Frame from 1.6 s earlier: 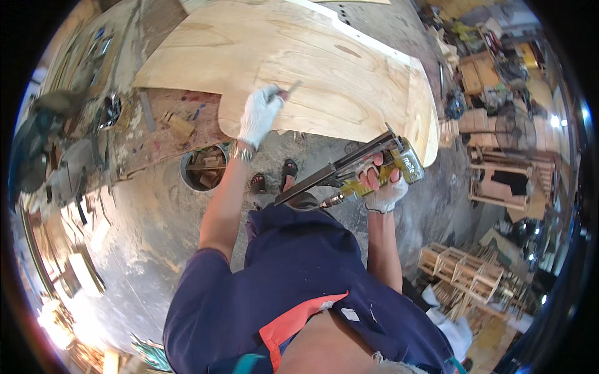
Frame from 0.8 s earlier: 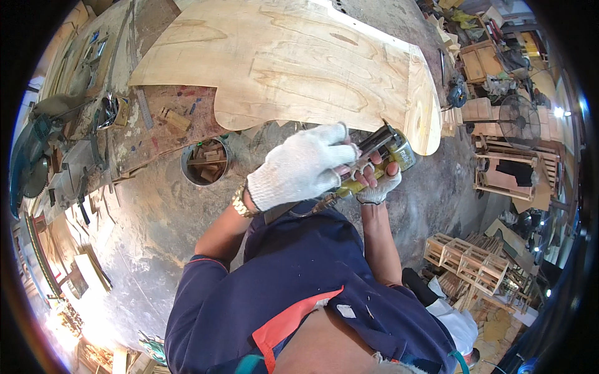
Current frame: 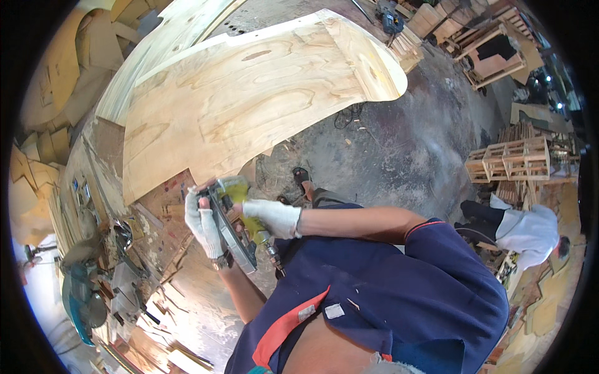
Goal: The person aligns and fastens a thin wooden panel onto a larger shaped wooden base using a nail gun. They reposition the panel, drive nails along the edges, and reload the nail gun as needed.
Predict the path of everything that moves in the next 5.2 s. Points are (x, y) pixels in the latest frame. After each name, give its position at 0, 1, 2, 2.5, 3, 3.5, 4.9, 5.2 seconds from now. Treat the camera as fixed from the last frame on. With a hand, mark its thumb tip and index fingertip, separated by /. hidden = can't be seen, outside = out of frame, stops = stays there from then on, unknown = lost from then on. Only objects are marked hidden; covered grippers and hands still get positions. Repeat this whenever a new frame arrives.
yellow-green pneumatic nail gun: (234, 208) (295, 124) (418, 118) (382, 99) (376, 102) (375, 102) (375, 90) (371, 87)
left hand: (203, 196)/(208, 185) (261, 105)/(242, 92) (346, 99)/(337, 81) (357, 70)/(352, 58) (360, 72)/(356, 62) (358, 69)/(352, 59) (329, 64)/(318, 53) (328, 64)/(317, 52)
right hand: (233, 204)/(233, 211) (294, 133)/(283, 128) (410, 122)/(413, 121) (376, 103)/(379, 103) (371, 106)/(376, 101) (369, 105)/(375, 99) (369, 96)/(373, 93) (366, 92)/(369, 90)

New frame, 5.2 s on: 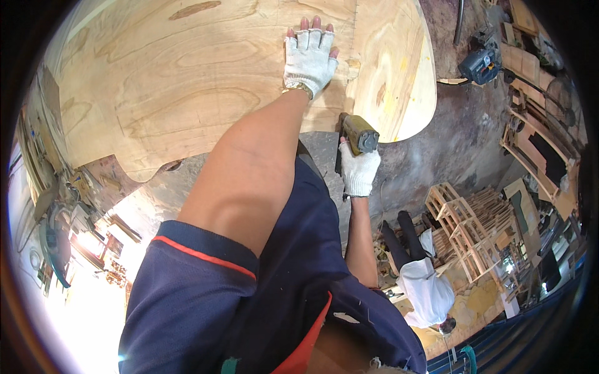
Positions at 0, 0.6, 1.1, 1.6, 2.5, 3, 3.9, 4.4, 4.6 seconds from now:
yellow-green pneumatic nail gun: (357, 135) (359, 126) (365, 116) (369, 104) (380, 79) (354, 125) (228, 219) (179, 191) (158, 171)
right hand: (342, 140)/(353, 133) (343, 130)/(355, 125) (348, 120)/(360, 114) (351, 108)/(363, 102) (361, 81)/(374, 77) (342, 132)/(357, 123) (246, 216)/(220, 208) (242, 189)/(232, 174) (291, 173)/(288, 156)

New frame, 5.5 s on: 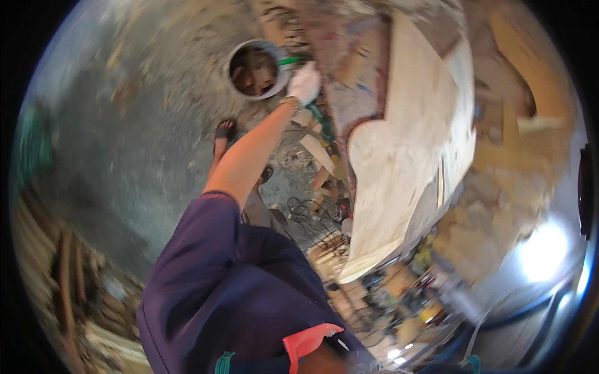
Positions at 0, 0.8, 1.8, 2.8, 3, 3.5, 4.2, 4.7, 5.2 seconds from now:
thin shaped plywood panel: (404, 150) (404, 150) (377, 176) (452, 148) (488, 131) (475, 119) (425, 198) (376, 182) (378, 179)
left hand: (315, 79)/(312, 74) (320, 101)/(306, 97) (340, 117)/(330, 113) unknown
right hand: (322, 290)/(322, 286) (300, 257)/(297, 257) (329, 263)/(326, 258) (335, 244)/(329, 231) (349, 228)/(344, 221) (352, 229)/(347, 214) (337, 271)/(335, 265) (341, 274)/(337, 273) (340, 271)/(335, 270)

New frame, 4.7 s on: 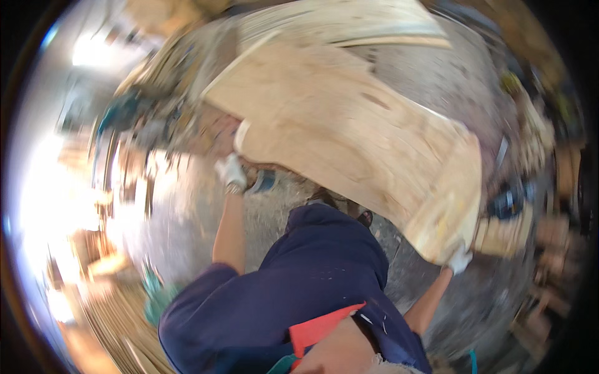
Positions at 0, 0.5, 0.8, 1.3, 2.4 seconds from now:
left hand: (233, 156)/(229, 156) (242, 147)/(233, 141) (237, 140)/(235, 139) (238, 142)/(237, 140) (240, 141)/(240, 138)
right hand: (464, 241)/(467, 244) (464, 239)/(465, 243) (459, 235)/(459, 236) (465, 235)/(466, 234) (465, 233)/(471, 231)

